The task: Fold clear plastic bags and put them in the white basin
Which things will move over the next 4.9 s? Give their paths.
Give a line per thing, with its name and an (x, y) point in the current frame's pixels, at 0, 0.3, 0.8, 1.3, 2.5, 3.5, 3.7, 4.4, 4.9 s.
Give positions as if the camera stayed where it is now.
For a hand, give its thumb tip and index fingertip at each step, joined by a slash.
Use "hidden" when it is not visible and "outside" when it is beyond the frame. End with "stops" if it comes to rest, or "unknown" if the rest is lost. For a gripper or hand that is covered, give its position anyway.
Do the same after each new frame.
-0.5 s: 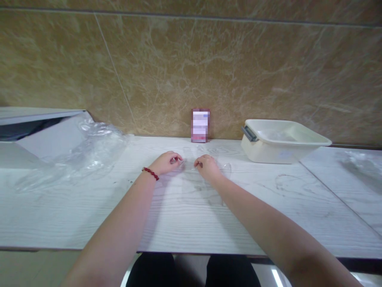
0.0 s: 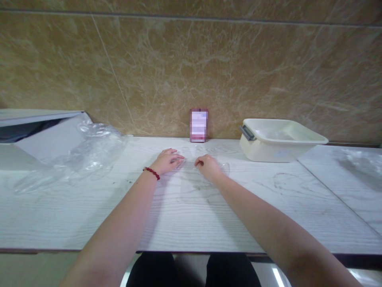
right hand: (200, 163)/(194, 166) (200, 164)/(195, 166) (203, 162)/(197, 165) (187, 179)/(190, 164) (196, 172)/(203, 160) (204, 151)/(211, 136) (202, 142)/(208, 126) (202, 135)/(207, 123) (214, 136)/(218, 126)

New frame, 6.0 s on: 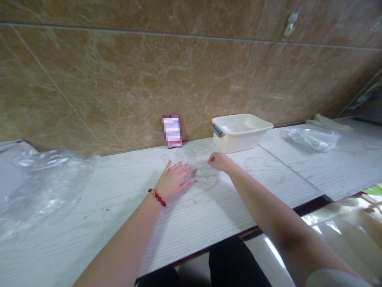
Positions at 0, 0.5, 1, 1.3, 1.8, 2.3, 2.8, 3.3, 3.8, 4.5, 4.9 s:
left hand: (191, 181)/(192, 169) (203, 189)/(206, 176) (197, 179)/(199, 170) (194, 174)/(194, 165) (190, 173)/(193, 171) (186, 173)/(189, 172) (184, 175)/(189, 176) (183, 172)/(187, 173) (192, 183)/(198, 178) (186, 184)/(191, 177) (172, 186)/(175, 185)
right hand: (210, 162)/(210, 163) (208, 158)/(208, 159) (203, 161)/(202, 162) (199, 167)/(198, 168) (196, 170)/(196, 170) (206, 172)/(201, 169) (204, 175)/(199, 170) (205, 175)/(199, 169) (206, 176)/(199, 169) (209, 170)/(203, 164) (209, 172)/(206, 172)

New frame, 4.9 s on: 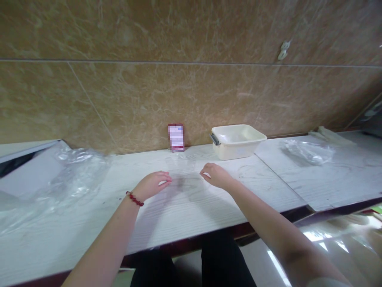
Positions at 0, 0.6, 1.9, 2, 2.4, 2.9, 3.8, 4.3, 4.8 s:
clear plastic bag: (185, 175) (186, 184) (178, 213) (179, 211) (179, 200) (177, 194) (177, 192) (180, 192) (182, 191)
left hand: (171, 184)/(174, 184) (173, 204)/(175, 205) (159, 239)/(161, 235) (161, 230)/(161, 227) (165, 197)/(163, 198) (162, 192)/(161, 193) (165, 189)/(161, 181) (183, 195)/(181, 184) (184, 197)/(181, 184)
right hand: (203, 175)/(201, 176) (204, 200)/(204, 200) (202, 228)/(194, 226) (199, 218)/(194, 218) (192, 185)/(192, 189) (188, 181)/(192, 182) (190, 181)/(191, 178) (191, 181)/(191, 177) (194, 174)/(195, 174)

